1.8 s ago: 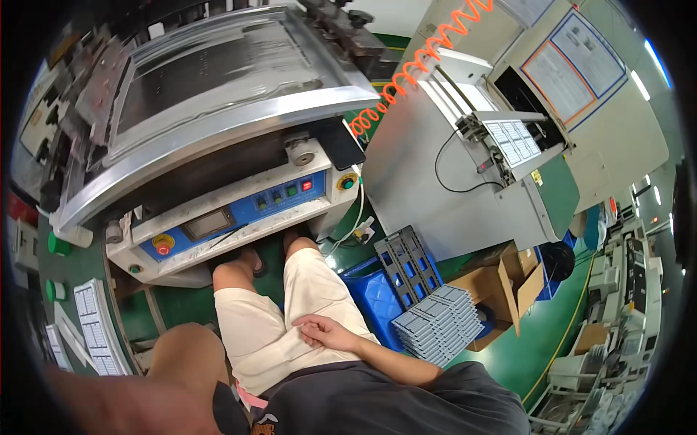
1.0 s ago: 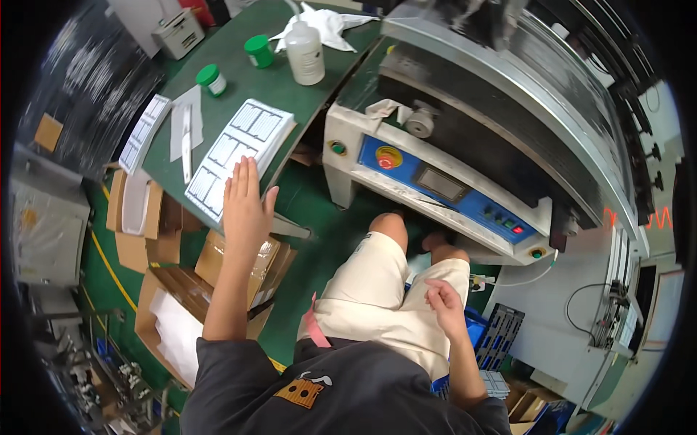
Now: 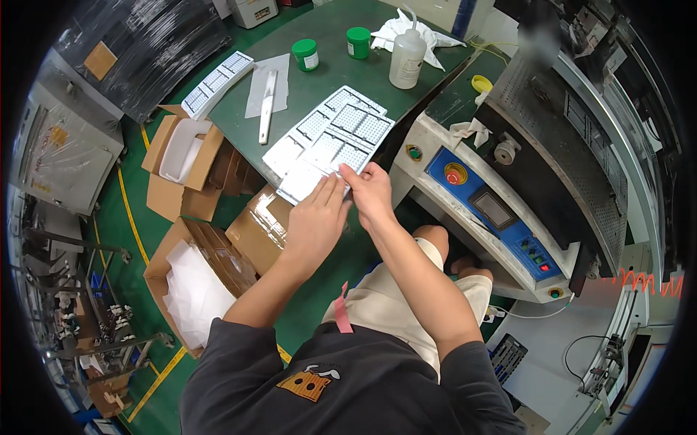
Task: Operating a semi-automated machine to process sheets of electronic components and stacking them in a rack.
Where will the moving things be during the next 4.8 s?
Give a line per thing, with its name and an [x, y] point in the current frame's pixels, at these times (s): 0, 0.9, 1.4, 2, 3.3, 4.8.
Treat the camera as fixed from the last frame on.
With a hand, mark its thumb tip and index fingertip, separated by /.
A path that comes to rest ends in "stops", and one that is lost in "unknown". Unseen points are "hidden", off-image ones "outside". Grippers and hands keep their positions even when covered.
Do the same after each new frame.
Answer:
white circuit panel with black grid: hidden hidden hidden [597, 145] [588, 191] [584, 197]
white circuit panel with black grid: [335, 152] [417, 243] [416, 248] [551, 256] [460, 280] [592, 146]
thin white separator sheet: hidden [202, 213] [182, 278] [222, 300] hidden hidden
left hand: [341, 206]/[340, 180] [197, 219]/[206, 222] [188, 299]/[180, 305] [486, 284]/[499, 276] [403, 259]/[412, 259] [558, 106]/[539, 100]
right hand: [345, 169]/[348, 168] [434, 260]/[434, 243] [433, 263]/[433, 246] [547, 285]/[556, 269] [586, 229]/[603, 171] [612, 186]/[612, 196]

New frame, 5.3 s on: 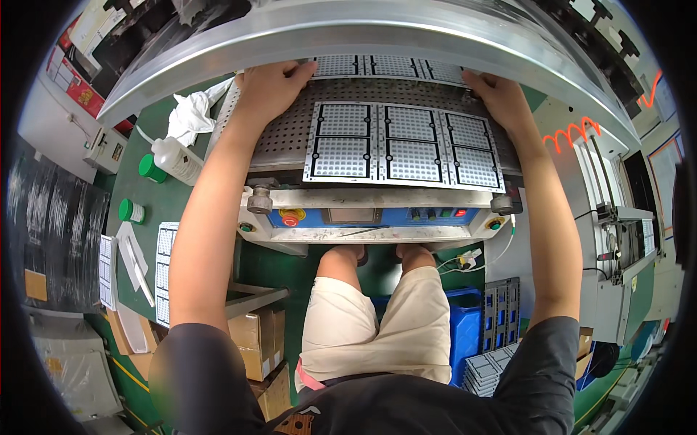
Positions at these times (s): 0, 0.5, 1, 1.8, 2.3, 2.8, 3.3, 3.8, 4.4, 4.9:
white circuit panel with black grid: [409, 144] [409, 144] [418, 144] [403, 296] [442, 332] [438, 353] [437, 371] [516, 326] [510, 299] [512, 298]
left hand: [314, 65]/[295, 80] [278, 84]/[272, 75] [354, 168]/[368, 167] [364, 328]/[367, 308] [379, 348]/[399, 322] [372, 358]/[392, 330] [354, 369]/[375, 344] [390, 344]/[401, 336] unknown
right hand: [465, 75]/[473, 86] [552, 107]/[541, 104] [468, 217]/[491, 223] [442, 323]/[432, 299] [483, 321]/[462, 301] [480, 324]/[457, 306] [459, 354]/[437, 339] [516, 330]/[505, 335] [513, 298]/[505, 303] [512, 300]/[505, 298]

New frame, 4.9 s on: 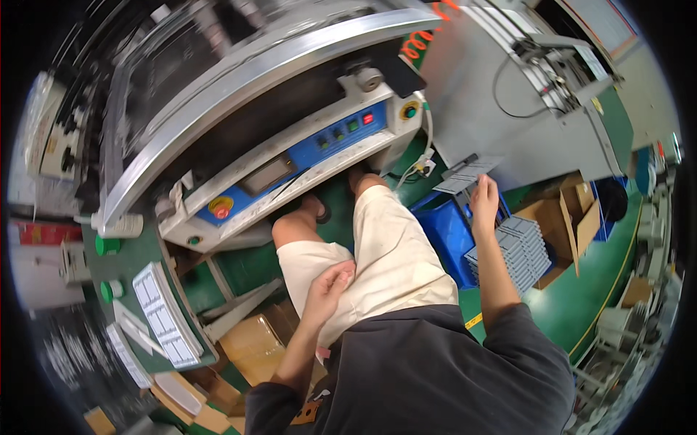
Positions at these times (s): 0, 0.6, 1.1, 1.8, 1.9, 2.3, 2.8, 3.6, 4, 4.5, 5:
white circuit panel with black grid: hidden hidden hidden hidden hidden hidden hidden hidden hidden [214, 29] [214, 48]
white circuit panel with black grid: [164, 316] [164, 316] [166, 317] [219, 304] [227, 301] [283, 281] [317, 269] [372, 191] [277, 236] [352, 282] [312, 268]
thin white separator sheet: hidden hidden hidden [190, 369] [195, 365] [200, 387] [279, 426] outside hidden hidden hidden
left hand: [345, 274]/[351, 263] [183, 334]/[165, 331] [202, 344]/[189, 337] [213, 358]/[202, 354] [210, 349]/[205, 343] [206, 385]/[211, 380] outside [301, 259]/[327, 236] [245, 298]/[248, 281] [303, 313]/[316, 302] [263, 304]/[275, 289]
right hand: [476, 177]/[469, 179] [325, 275]/[320, 275] [308, 286]/[302, 284] [217, 315]/[210, 306] [229, 314]/[221, 305] [285, 290]/[275, 276] [317, 268]/[308, 259] [400, 191]/[383, 168] [358, 97]/[350, 69] [255, 21]/outside [289, 55]/[243, 3]

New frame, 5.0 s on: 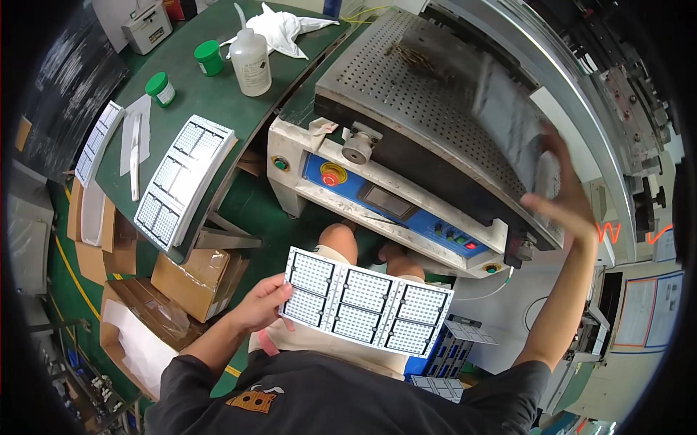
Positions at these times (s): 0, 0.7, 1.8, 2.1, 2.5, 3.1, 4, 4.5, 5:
white circuit panel with black grid: [512, 125] [499, 171] [499, 171] [499, 171] [499, 171] [499, 171] [454, 267] [458, 320] [445, 305]
white circuit panel with black grid: [365, 303] [511, 131] [505, 103] [499, 108] [494, 107] [532, 119] [532, 119] hidden hidden
left hand: [293, 284]/[311, 281] [438, 95]/[440, 102] [448, 68]/[425, 67] [450, 66]/[428, 68] [446, 64]/[427, 60] [416, 294]/[436, 288] [462, 257]/[482, 274] [396, 289]/[411, 295] [389, 314]/[407, 295]
right hand: [528, 197]/[547, 129] [562, 202]/[560, 185] [543, 140]/[546, 158] [543, 142]/[544, 146] [539, 139]/[543, 139] [514, 248]/[499, 233] [480, 317]/[456, 315] [465, 350]/[447, 346] [464, 323]/[448, 304]

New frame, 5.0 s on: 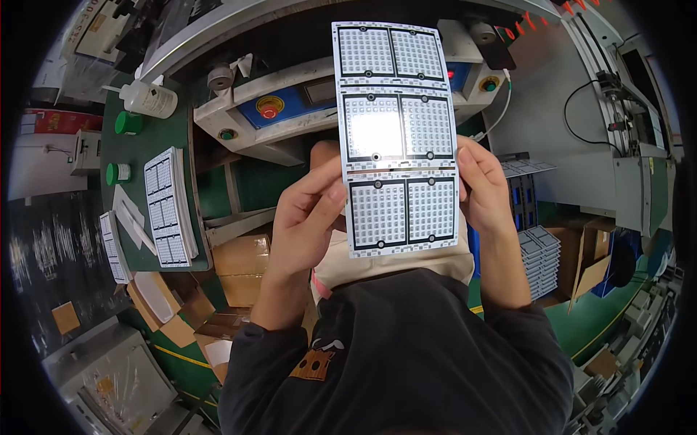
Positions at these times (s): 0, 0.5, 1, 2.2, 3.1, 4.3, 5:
white circuit panel with black grid: [399, 136] [401, 161] [405, 181] [523, 178] stops
white circuit panel with black grid: [166, 209] [166, 209] [166, 209] [166, 209] [166, 209] [210, 200] [302, 186]
left hand: [340, 184]/[358, 153] [338, 213]/[360, 177] [339, 240]/[359, 206] [380, 228]/[388, 213] [312, 193]/[315, 189] [234, 246]/[216, 231] [182, 259]/[188, 256]
right hand: [462, 148]/[431, 139] [465, 181]/[434, 169] [465, 212]/[434, 200] [526, 183]/[518, 187] [458, 186]/[452, 183] [223, 214]/[221, 206] [322, 193]/[313, 174]

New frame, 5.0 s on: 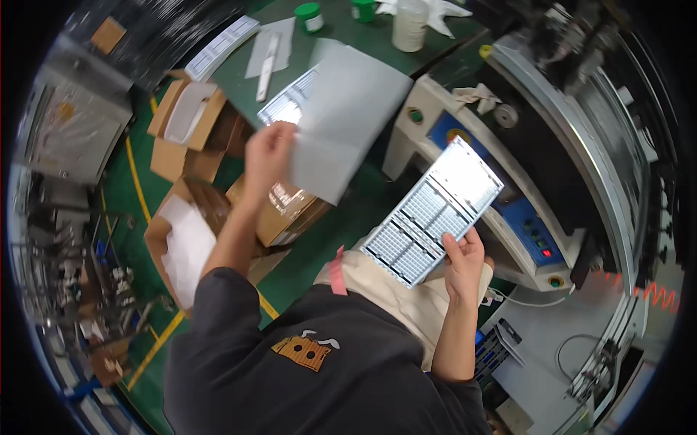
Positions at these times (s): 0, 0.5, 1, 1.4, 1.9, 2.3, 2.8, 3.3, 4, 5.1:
white circuit panel with black grid: hidden hidden hidden hidden hidden [609, 129] [605, 119] [592, 167] [592, 179] [592, 179]
white circuit panel with black grid: [433, 213] [413, 237] [419, 249] [418, 247] [525, 258] [461, 219] [455, 273] [472, 269] [620, 134] [603, 128]
thin white separator sheet: [343, 120] [192, 241] [195, 230] [192, 239] [192, 239] [192, 239] [192, 239] [192, 239] hidden hidden
left hand: [288, 133]/[293, 137] [173, 245]/[173, 248] [199, 246]/[190, 247] [201, 177]/[199, 172] [454, 258]/[467, 256] [395, 199]/[410, 195] [397, 245]/[409, 247] [409, 237]/[425, 235] [588, 80]/[573, 80] [572, 83]/[554, 73]
right hand: [444, 235]/[448, 217] [430, 250]/[430, 232] [435, 260]/[436, 244] [438, 258]/[439, 242] [519, 287]/[531, 274] [614, 214]/[625, 201] [614, 163]/[633, 132] [596, 216]/[620, 159] [639, 188]/[641, 185] [628, 178]/[630, 174]

